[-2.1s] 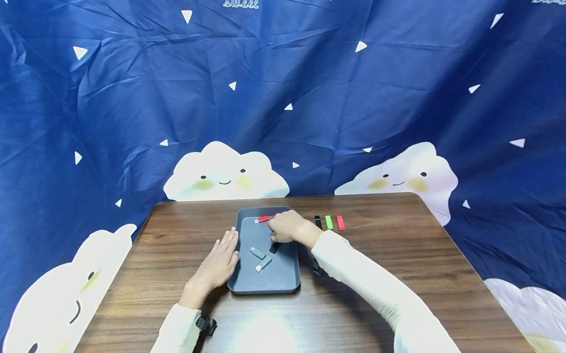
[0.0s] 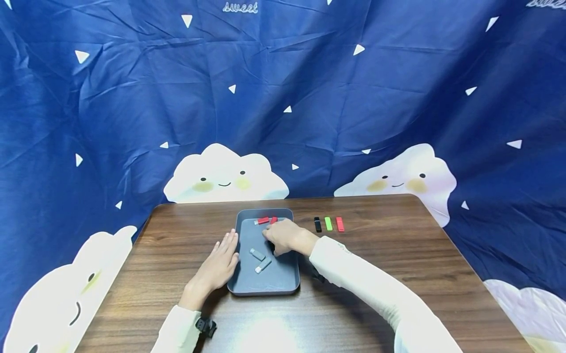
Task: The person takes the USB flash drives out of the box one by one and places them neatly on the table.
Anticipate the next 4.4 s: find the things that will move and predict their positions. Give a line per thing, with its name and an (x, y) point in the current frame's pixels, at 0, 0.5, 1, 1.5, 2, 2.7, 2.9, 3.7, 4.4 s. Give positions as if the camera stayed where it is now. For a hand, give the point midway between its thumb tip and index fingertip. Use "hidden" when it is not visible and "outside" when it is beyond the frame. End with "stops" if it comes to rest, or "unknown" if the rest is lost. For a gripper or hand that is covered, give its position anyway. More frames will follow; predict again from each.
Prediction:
black USB flash drive: hidden hidden (273, 238) (276, 238) (279, 233) (284, 230) (285, 229) (294, 227) (303, 226)
right hand: (280, 248) (278, 246) (279, 242) (280, 239) (283, 234) (288, 230) (290, 229) (298, 228) (308, 226)

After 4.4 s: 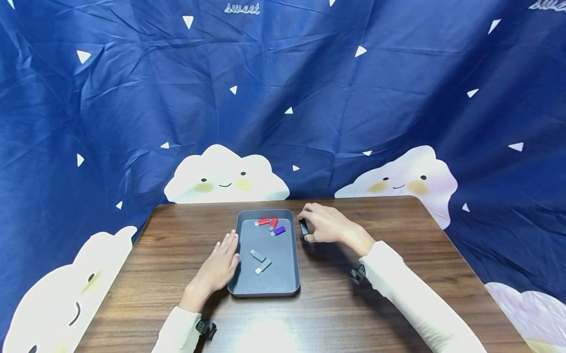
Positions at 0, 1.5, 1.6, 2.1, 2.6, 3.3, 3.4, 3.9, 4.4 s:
black USB flash drive: (303, 227) (322, 227) (323, 227) (327, 226) (332, 226) (336, 225) (337, 225) (342, 225) (346, 226)
right hand: (309, 228) (326, 227) (327, 227) (332, 226) (336, 226) (342, 226) (342, 226) (347, 225) (350, 225)

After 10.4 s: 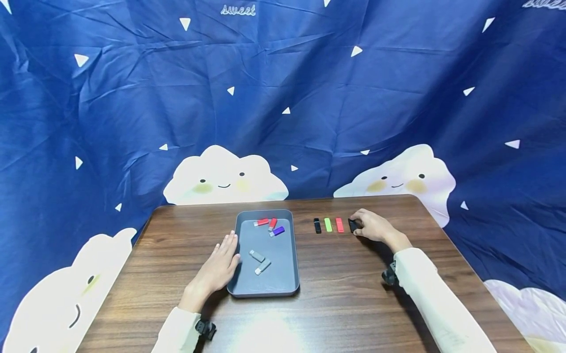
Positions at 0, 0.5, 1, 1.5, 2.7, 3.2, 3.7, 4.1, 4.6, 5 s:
right hand: (358, 225) (358, 225) (358, 223) (356, 220) (328, 217) (318, 220) (305, 222) (295, 226) (284, 228) (282, 232)

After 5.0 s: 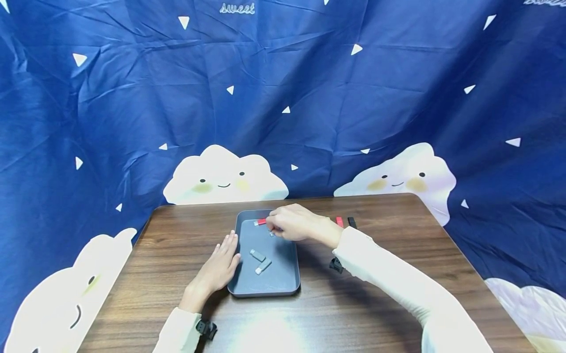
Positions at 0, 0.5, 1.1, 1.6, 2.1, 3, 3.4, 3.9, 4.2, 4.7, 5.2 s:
right hand: (282, 231) (275, 237) (267, 245) (262, 250) (261, 253) (261, 256) (261, 254) (261, 253) (261, 252) (261, 251) (264, 248)

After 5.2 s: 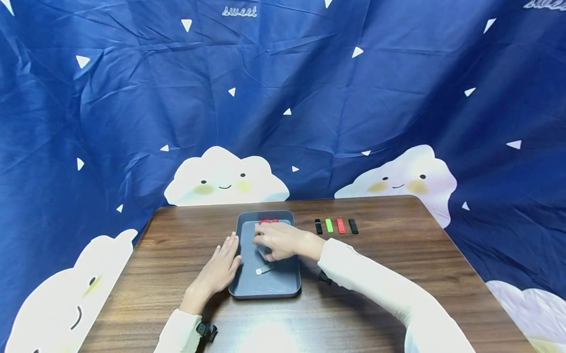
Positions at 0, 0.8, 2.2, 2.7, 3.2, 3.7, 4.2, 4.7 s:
gray USB flash drive: (263, 251) (271, 246) (283, 239) (286, 239) (290, 239) (295, 239) (299, 238) (306, 238)
right hand: (265, 250) (274, 244) (286, 237) (289, 237) (293, 237) (297, 236) (303, 234) (310, 234)

